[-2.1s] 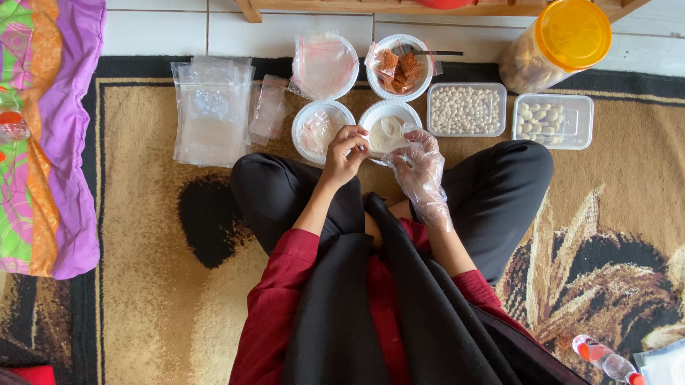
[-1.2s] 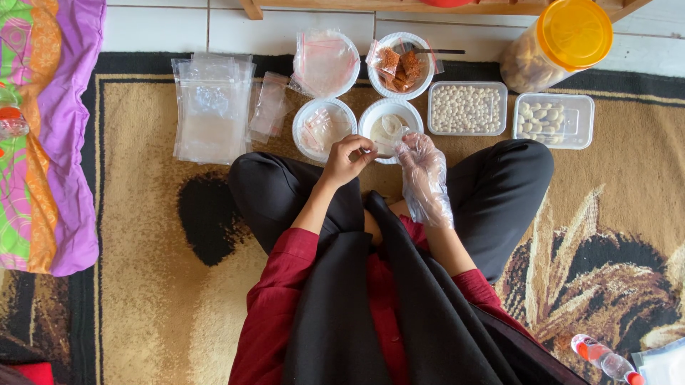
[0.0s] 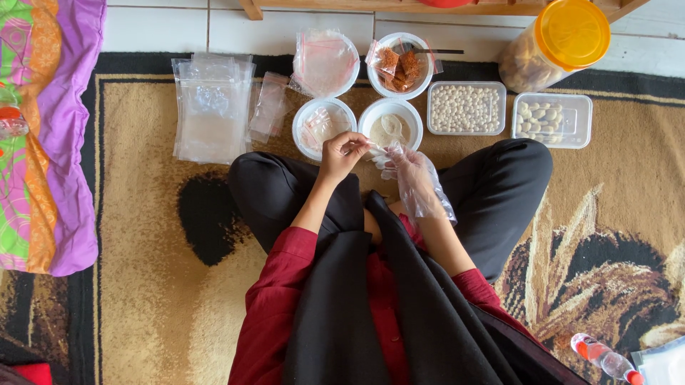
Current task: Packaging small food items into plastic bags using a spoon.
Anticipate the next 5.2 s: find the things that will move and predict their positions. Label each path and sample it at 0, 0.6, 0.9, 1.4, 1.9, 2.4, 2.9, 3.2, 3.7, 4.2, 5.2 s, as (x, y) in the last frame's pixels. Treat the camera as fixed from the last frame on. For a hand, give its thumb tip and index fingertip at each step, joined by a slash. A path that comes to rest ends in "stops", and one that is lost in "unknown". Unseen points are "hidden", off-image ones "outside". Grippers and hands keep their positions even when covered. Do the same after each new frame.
small bag of white powder: (380, 154) (375, 152) (373, 153) (373, 152) (374, 154) (372, 154) (372, 153) (371, 152) (324, 129) (333, 132) (330, 134)
left hand: (370, 145)/(367, 142) (370, 142)/(366, 136) (370, 144)/(365, 135) (374, 149)/(369, 136) (377, 147)/(375, 145) (371, 144)/(368, 142) (378, 151)/(376, 150) (375, 148)/(371, 149) (315, 122)/(310, 117) (325, 129)/(324, 126) (322, 129)/(320, 122)
right hand: (383, 146)/(383, 148) (380, 149)/(378, 146) (374, 154)/(373, 144) (374, 155)/(374, 149) (379, 155)/(377, 151) (386, 155)/(387, 155) (381, 156)/(385, 157) (382, 156)/(387, 158) (398, 117)/(399, 122) (395, 51)/(393, 52) (397, 55)/(406, 55)

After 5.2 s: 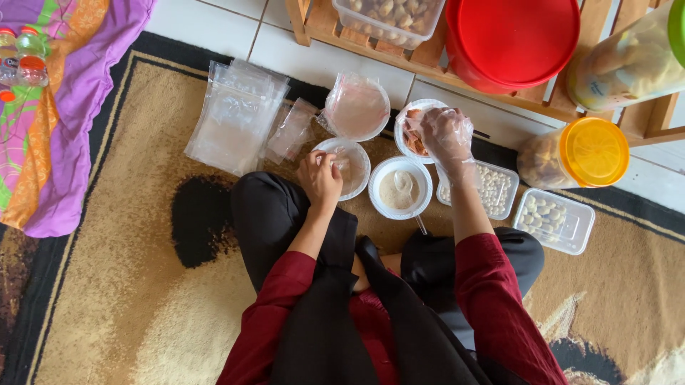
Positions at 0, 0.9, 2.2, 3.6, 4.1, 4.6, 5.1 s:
small bag of orange seasoning: (415, 124) (391, 211) (400, 209) (401, 214) (400, 212) (400, 211) (402, 206)
left hand: (334, 167)/(333, 161) (387, 207)/(385, 197) (380, 192)/(380, 190) stops
right hand: (424, 119)/(432, 123) (393, 210)/(395, 210) (397, 213)/(403, 213) (408, 209)/(406, 215) (408, 210)/(409, 211) (405, 206)/(409, 201) (402, 208)/(416, 193)

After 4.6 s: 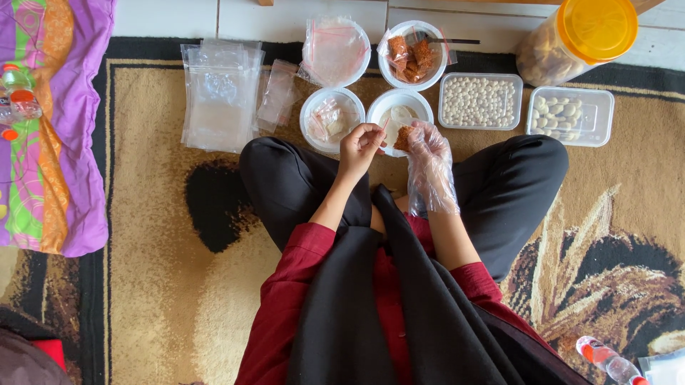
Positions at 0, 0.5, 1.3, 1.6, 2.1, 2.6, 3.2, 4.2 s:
small bag of orange seasoning: (404, 138) (404, 133) (403, 134) (400, 142) (395, 146) (389, 145) (383, 146) (379, 147)
left hand: (383, 134)/(382, 132) (382, 133)/(381, 127) (386, 134)/(385, 130) (391, 138)/(391, 133) (388, 138)/(388, 137) (389, 142)/(388, 142) (381, 140)/(381, 144) (375, 138)/(373, 143)
right hand: (406, 127)/(409, 122) (403, 131)/(415, 113) (400, 138)/(405, 121) (402, 141)/(403, 140) (393, 146)/(397, 145) (393, 145)/(395, 143) (387, 143)/(391, 150) (390, 148)/(393, 153)

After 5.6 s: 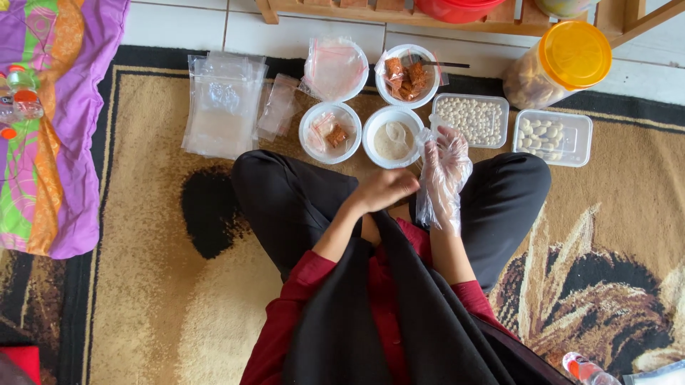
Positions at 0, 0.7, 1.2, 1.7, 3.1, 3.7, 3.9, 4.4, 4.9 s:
clear zip bag with red seal: hidden hidden hidden hidden (369, 66) (422, 198) (420, 212) (431, 222) (436, 226)
left hand: (414, 186)/(414, 185) (429, 197)/(423, 205) (430, 200)/(426, 190) (405, 192)/(405, 196) (354, 61)/(352, 52) (401, 248)/(424, 154) (414, 266)/(437, 166) (426, 262)/(435, 182) (436, 276)/(437, 183)
right hand: (431, 136)/(444, 124) (429, 133)/(480, 108) (514, 145)/(502, 98) (498, 135)/(490, 95) (441, 95)/(463, 69) (422, 170)/(426, 160) (420, 185)/(431, 164) (423, 197)/(450, 139) (428, 198)/(452, 135)

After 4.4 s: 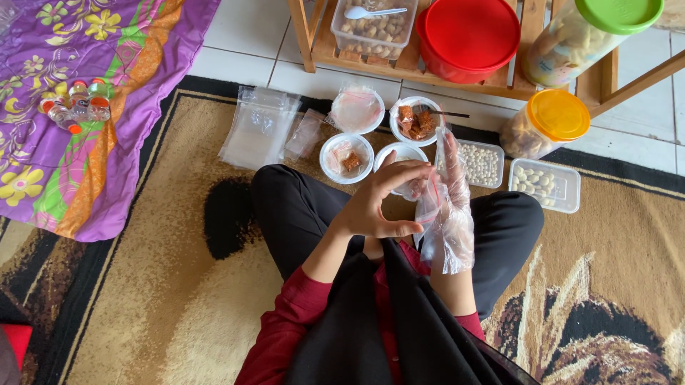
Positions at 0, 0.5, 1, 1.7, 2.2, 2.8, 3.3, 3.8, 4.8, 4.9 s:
clear zip bag with red seal: (428, 201) (432, 204) (429, 204) (429, 195) (435, 213) (437, 216) (490, 174) (503, 168) (402, 169) (375, 164)
left hand: (422, 237)/(433, 169) (429, 247)/(434, 167) (435, 236)/(436, 167) (425, 202)/(437, 160) (436, 224)/(452, 184) (458, 206)/(471, 171) (494, 193)/(506, 162) (502, 189)/(519, 159) (408, 147)/(437, 148) (374, 143)/(402, 146)
right hand: (422, 175)/(446, 134) (427, 177)/(448, 133) (429, 180)/(446, 145) (461, 213)/(438, 199) (446, 215)/(431, 202) (462, 205)/(457, 194) (499, 186)/(513, 185) (509, 185)/(525, 184) (436, 124)/(431, 119) (419, 80)/(412, 75)

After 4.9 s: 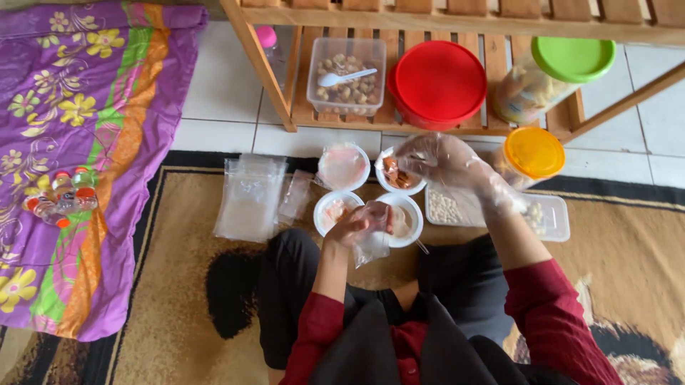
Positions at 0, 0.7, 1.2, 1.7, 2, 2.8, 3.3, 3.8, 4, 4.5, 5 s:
clear zip bag with red seal: (372, 242) (331, 230) (344, 222) (414, 239) (425, 248) (434, 241) (425, 261) (362, 237) (348, 228) (349, 221) (343, 229)
white plastic spoon: (342, 77) (344, 63) (356, 129) (441, 213) (455, 233) (459, 220) (467, 232) (414, 111) (405, 96) (405, 70) (448, 83)
clear square container lid: (347, 73) (347, 73) (347, 73) (347, 73) (347, 73) (347, 73) (347, 73) (347, 73) (349, 70) (348, 57) (387, 51)
left hand: (369, 224)/(396, 217) (323, 220)/(345, 207) (330, 195)/(364, 187) (429, 217)/(455, 201) (445, 228)/(460, 208) (454, 237)/(447, 191) (454, 264)/(447, 219) (378, 224)/(364, 199) (362, 219)/(349, 195) (366, 213)/(353, 188) (357, 219)/(347, 198)
right hand: (404, 166)/(397, 160) (362, 69)/(365, 76) (381, 122)/(366, 109) (474, 187)/(447, 191) (462, 224)/(456, 211) (463, 209)/(475, 209) (491, 192)/(492, 194) (374, 110)/(379, 99) (375, 115)/(370, 88) (364, 78)/(371, 82) (396, 58)/(409, 70)

